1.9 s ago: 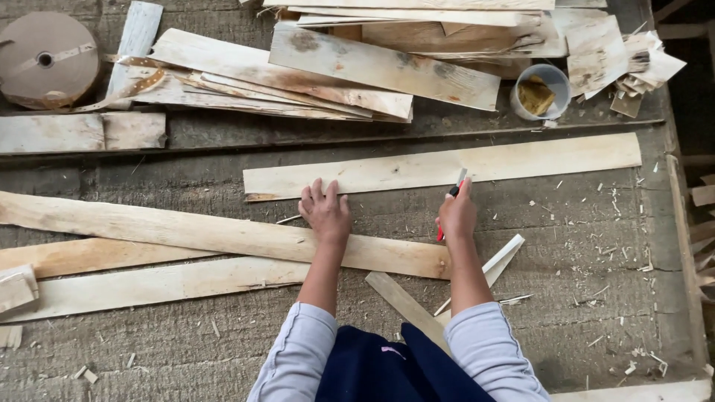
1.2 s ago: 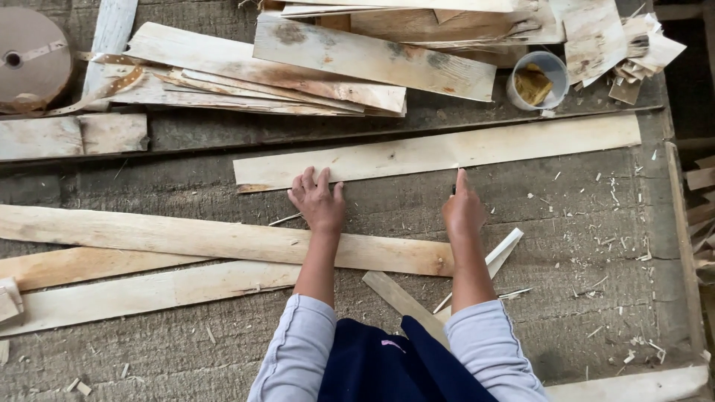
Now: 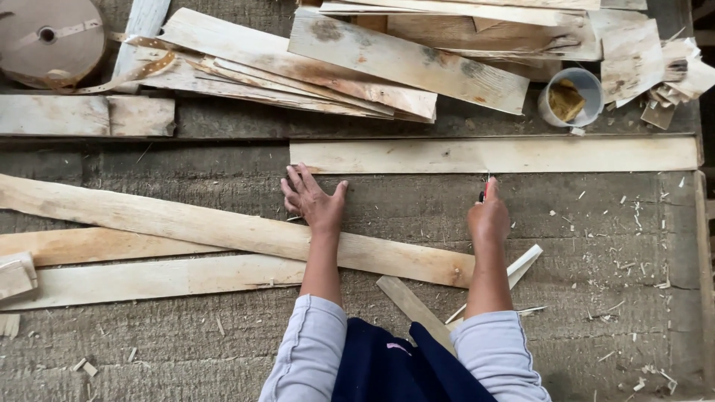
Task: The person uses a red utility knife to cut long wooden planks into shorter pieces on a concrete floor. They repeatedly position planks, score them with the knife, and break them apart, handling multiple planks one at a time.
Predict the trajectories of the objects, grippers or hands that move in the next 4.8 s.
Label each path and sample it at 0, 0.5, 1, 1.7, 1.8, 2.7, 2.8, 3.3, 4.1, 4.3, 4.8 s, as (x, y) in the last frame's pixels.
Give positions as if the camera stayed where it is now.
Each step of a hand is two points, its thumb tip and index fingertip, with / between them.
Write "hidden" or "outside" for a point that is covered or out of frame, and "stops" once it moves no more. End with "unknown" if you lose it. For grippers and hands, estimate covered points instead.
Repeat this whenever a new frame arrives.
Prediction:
red utility knife: (485, 192) (472, 191) (480, 208) (379, 249) (391, 246) (332, 291) (292, 281) (207, 273) (208, 254) (213, 278) (247, 292)
long tan plank with knots: (218, 228) (218, 228) (218, 228) (169, 233) (183, 238) (122, 335) (156, 321) (150, 309) (156, 297) stops
pale grey-white plank: (151, 278) (151, 278) (151, 278) (151, 278) (151, 278) (151, 278) (151, 278) (151, 278) (52, 198) (43, 259) (84, 300)
left hand: (345, 188)/(300, 164) (336, 186)/(298, 162) (343, 190)/(305, 162) (343, 307)/(336, 284) (341, 311)/(331, 288) (294, 311)/(295, 303) (283, 311)/(287, 302) (195, 296)/(204, 287) (144, 298)/(155, 274) (132, 301)/(132, 274) (115, 319)/(140, 302)
right hand: (478, 206)/(492, 182) (467, 206)/(479, 181) (472, 199)/(484, 187) (382, 266)/(386, 245) (386, 260)/(391, 248) (350, 305)/(335, 293) (306, 296)/(298, 282) (211, 288)/(213, 268) (190, 272)/(206, 258) (198, 298)/(213, 283) (238, 316)/(246, 297)

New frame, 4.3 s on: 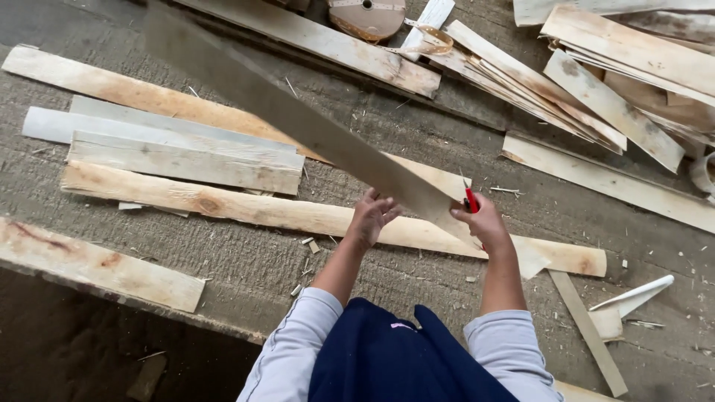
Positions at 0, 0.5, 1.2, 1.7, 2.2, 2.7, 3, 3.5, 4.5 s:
red utility knife: (471, 201) (463, 227) (450, 248) (396, 219) (355, 167) (358, 149) (385, 150) (392, 185) (451, 199)
pale grey-white plank: (341, 147) (342, 190) (368, 236) (374, 245) (358, 239) stops
long orange-stained plank: (218, 115) (218, 115) (218, 115) (218, 115) (218, 115) (244, 127) (263, 126) (330, 176) (391, 153)
left hand: (392, 200)/(387, 183) (396, 206)/(380, 207) (377, 248)/(369, 243) (344, 227)/(332, 221) (319, 179)/(320, 172) (327, 174)/(320, 166) (302, 147)/(297, 150) (347, 190)/(342, 187) (403, 250)/(405, 238)
right hand: (452, 213)/(463, 206) (451, 244)/(453, 233) (449, 261)/(446, 250) (396, 224)/(396, 221) (353, 176)/(357, 159) (352, 159)/(359, 156) (370, 165)/(376, 160) (379, 200)/(388, 190) (429, 215)/(437, 201)

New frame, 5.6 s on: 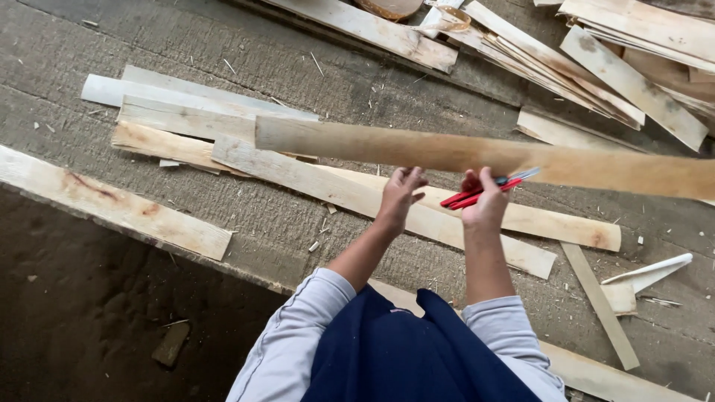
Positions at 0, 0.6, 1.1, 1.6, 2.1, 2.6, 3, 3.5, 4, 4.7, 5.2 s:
red utility knife: (487, 190) (451, 210) (372, 165) (389, 161) (365, 136) (350, 121) (358, 94) (371, 84) (387, 83) (387, 85) (412, 91)
long orange-stained plank: (520, 160) (411, 173) (301, 95) (301, 95) (283, 72) (266, 55) (267, 59) (270, 56) (257, 36) (251, 21) (249, 21)
left hand: (421, 169)/(419, 168) (335, 153)/(338, 156) (309, 115)/(297, 114) (329, 135)/(323, 121) (318, 109)/(307, 94) (319, 93)/(298, 78) (318, 93)/(298, 76) (319, 92)/(298, 74) (321, 85)/(307, 66) (328, 78)/(316, 61) (331, 80)/(319, 59)
right hand: (486, 170)/(495, 172) (458, 190)/(458, 196) (365, 143)/(369, 149) (385, 147)/(389, 154) (361, 121)/(366, 126) (346, 111)/(351, 115) (346, 101)/(358, 95) (369, 102)/(373, 76) (377, 90)/(385, 93) (379, 91)/(385, 93) (402, 97)/(410, 96)

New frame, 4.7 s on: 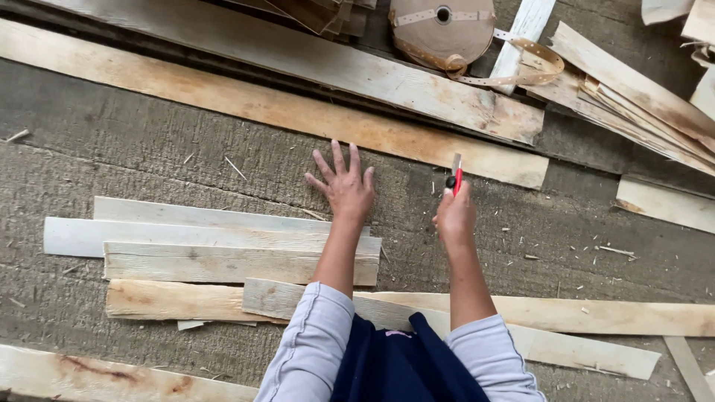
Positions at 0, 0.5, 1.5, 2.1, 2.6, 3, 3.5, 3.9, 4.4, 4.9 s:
red utility knife: (456, 181) (490, 186) (460, 180) (456, 177) (436, 173) (435, 173) (438, 175) (415, 176) (392, 171) (387, 165)
long orange-stained plank: (255, 100) (250, 94) (206, 87) (191, 83) (185, 77) (190, 77) (187, 77) (164, 71) (156, 69) (157, 68)
left hand: (372, 171)/(352, 147) (376, 171)/(356, 143) (374, 165)/(350, 142) (368, 167)/(346, 139) (372, 164)/(345, 136) (372, 165)/(341, 137) (363, 160)/(329, 134) (359, 160)/(324, 132) (350, 152)/(315, 127) (346, 150)/(310, 125)
right hand: (448, 193)/(452, 189) (477, 196)/(486, 190) (447, 199)/(459, 185) (444, 192)/(457, 178) (420, 193)/(433, 174) (420, 190)/(433, 172) (426, 191)/(436, 175) (407, 192)/(414, 175) (385, 187)/(394, 166) (376, 183)/(390, 160)

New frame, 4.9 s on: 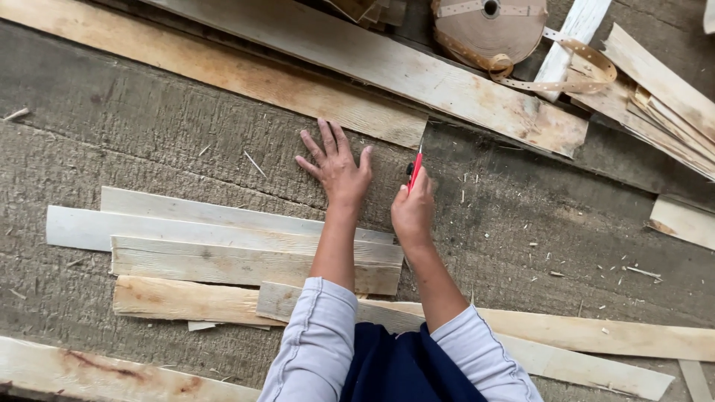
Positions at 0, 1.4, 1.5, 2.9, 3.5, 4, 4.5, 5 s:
red utility knife: (416, 171) (418, 173) (428, 184) (511, 330) (496, 344) (521, 336) (489, 354) (484, 356)
pale grey-white plank: (422, 324) (422, 324) (422, 324) (516, 379) (508, 385) (518, 381) (449, 360) (436, 359)
long orange-stained plank: (173, 53) (140, 48) (140, 48) hidden hidden hidden hidden hidden
left hand: (371, 151)/(334, 123) (361, 160)/(322, 127) (362, 172)/(334, 142) (438, 355)/(461, 320) (430, 375)/(439, 346) (445, 372)/(460, 344) (377, 350)/(380, 313) (366, 349)/(358, 314)
right hand: (402, 190)/(419, 167) (411, 193)/(417, 175) (414, 206)/(424, 185) (513, 350)/(510, 338) (503, 364)/(500, 348) (521, 354)/(522, 342) (491, 377)/(499, 359) (498, 383)/(501, 347)

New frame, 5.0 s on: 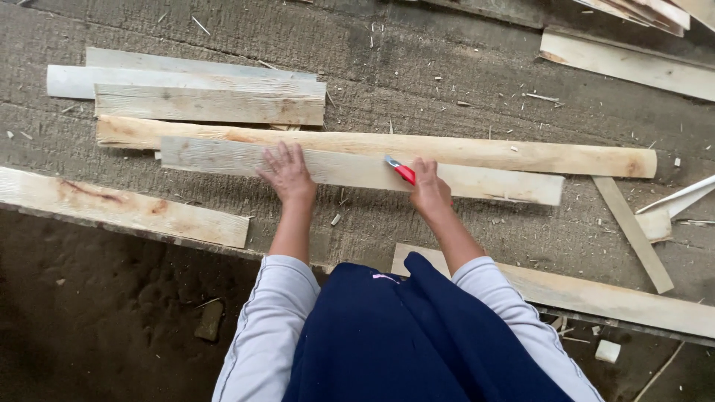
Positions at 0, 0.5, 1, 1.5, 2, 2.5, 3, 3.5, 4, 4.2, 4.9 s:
red utility knife: (404, 172) (434, 167) (451, 167) (461, 164) (419, 186) (419, 191) (442, 204) (515, 222) (634, 237) (632, 233) (702, 274)
pale grey-white plank: (360, 171) (465, 177) (504, 190) (496, 191) (530, 187) (547, 187) (550, 188) (536, 184) stops
short narrow wood strip: (631, 232) (631, 232) (631, 232) (631, 232) (631, 232) (631, 232) (631, 232) (631, 232) (631, 232) (625, 243) (673, 278)
left hand: (306, 180)/(295, 147) (361, 197)/(366, 156) (371, 196)/(380, 170) (320, 200)/(322, 179) (355, 194)/(360, 171) (361, 175)/(367, 173) (412, 189)/(410, 175) (509, 228)/(513, 223) (610, 247)/(609, 234) (617, 243)/(618, 235) (604, 215)/(595, 206)
right hand: (419, 195)/(417, 162) (453, 195)/(449, 160) (455, 184)/(453, 174) (465, 179)/(464, 175) (421, 201)/(420, 188) (416, 205)/(424, 171) (445, 215)/(446, 210) (510, 227)/(515, 226) (635, 248)/(645, 232) (634, 243)/(639, 229) (687, 280)/(693, 280)

